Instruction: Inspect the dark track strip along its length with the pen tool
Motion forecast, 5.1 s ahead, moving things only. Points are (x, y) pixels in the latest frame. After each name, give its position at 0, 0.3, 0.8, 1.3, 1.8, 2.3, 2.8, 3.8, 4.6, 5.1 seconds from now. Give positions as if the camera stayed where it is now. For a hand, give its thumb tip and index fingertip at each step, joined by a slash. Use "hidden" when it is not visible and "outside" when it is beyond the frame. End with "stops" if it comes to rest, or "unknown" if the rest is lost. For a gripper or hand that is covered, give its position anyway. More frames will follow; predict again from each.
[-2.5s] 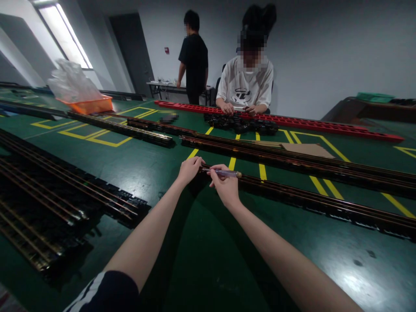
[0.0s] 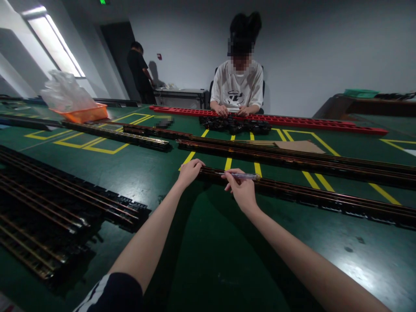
purple pen tool: (241, 176) (246, 176) (242, 178) (249, 176) (249, 176) (254, 176) (263, 175) (265, 175) (271, 179) (271, 179)
long dark track strip: (296, 193) (294, 193) (299, 195) (302, 194) (302, 195) (301, 195) (303, 196) (305, 196) (309, 196) (310, 198)
left hand: (199, 164)/(205, 167) (198, 164)/(205, 167) (203, 162)/(206, 167) (208, 166)/(210, 170) (208, 164)/(209, 170) (223, 179)/(218, 169) (223, 179)/(218, 170) (225, 179)/(218, 170) (221, 170)/(219, 171) (222, 171)/(219, 171)
right hand: (226, 172)/(225, 174) (229, 171)/(228, 174) (227, 173)/(226, 175) (232, 171)/(231, 174) (233, 171)/(232, 175) (237, 170)/(236, 175) (246, 171)/(244, 175) (245, 171)/(245, 175) (253, 172)/(250, 177) (253, 173)/(250, 178)

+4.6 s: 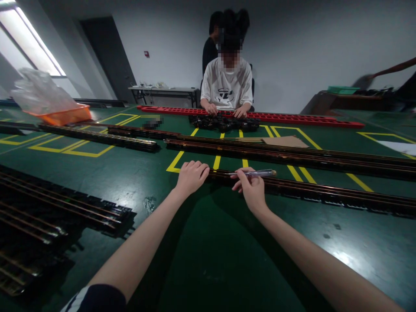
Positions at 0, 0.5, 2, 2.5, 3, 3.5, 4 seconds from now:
long dark track strip: (291, 189) (292, 190) (307, 190) (298, 191) (294, 190) stops
left hand: (209, 168)/(207, 169) (210, 169)/(207, 169) (211, 168)/(211, 170) (210, 166)/(209, 170) (200, 162)/(200, 169) stops

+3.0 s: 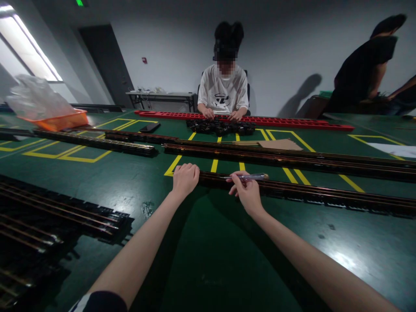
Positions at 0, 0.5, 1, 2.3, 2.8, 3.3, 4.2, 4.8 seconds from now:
purple pen tool: (249, 178) (254, 178) (252, 178) (251, 177) (250, 177) (250, 178) (257, 177) (255, 177)

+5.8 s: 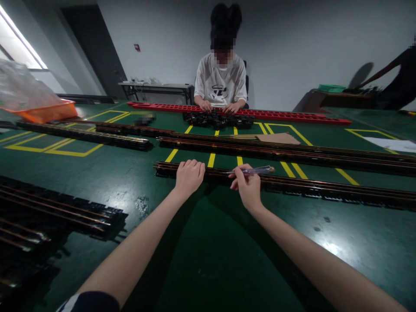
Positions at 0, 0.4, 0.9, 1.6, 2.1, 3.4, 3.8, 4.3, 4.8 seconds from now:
long dark track strip: (280, 185) (277, 184) (276, 185) (275, 185) (275, 185) stops
left hand: (204, 164)/(202, 170) (197, 161)/(196, 170) (194, 162)/(194, 170) (205, 165)/(203, 170) (203, 164)/(202, 170) (194, 162)/(195, 169) (201, 165)/(201, 166) stops

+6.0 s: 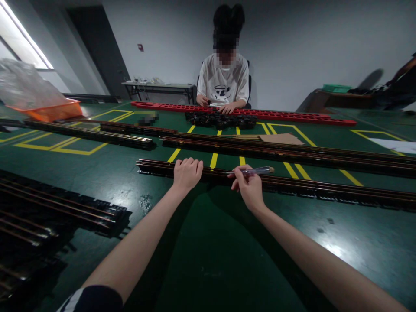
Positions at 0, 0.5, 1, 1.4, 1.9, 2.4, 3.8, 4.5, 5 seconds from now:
purple pen tool: (253, 172) (251, 172) (250, 172) (252, 170) (251, 167) (252, 171) (259, 174) (264, 171) (262, 172)
right hand: (234, 168)/(233, 173) (231, 168)/(231, 173) (232, 168)/(231, 173) (233, 167)/(232, 171) (234, 165)/(234, 169) (236, 169)/(235, 171) (241, 170)/(238, 171) (247, 167)/(243, 173) (242, 169)/(240, 174)

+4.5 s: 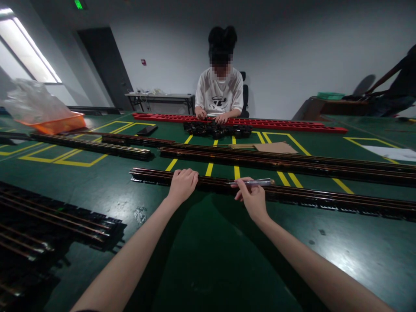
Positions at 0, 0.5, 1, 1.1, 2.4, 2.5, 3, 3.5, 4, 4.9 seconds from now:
right hand: (238, 179)/(235, 184) (233, 181)/(232, 185) (229, 184)/(228, 185) (229, 184)/(228, 185) (240, 180)/(239, 183) (240, 180)/(239, 183) (238, 180)/(237, 183) (230, 182)/(230, 184) (236, 179)/(235, 182) (236, 179)/(235, 182)

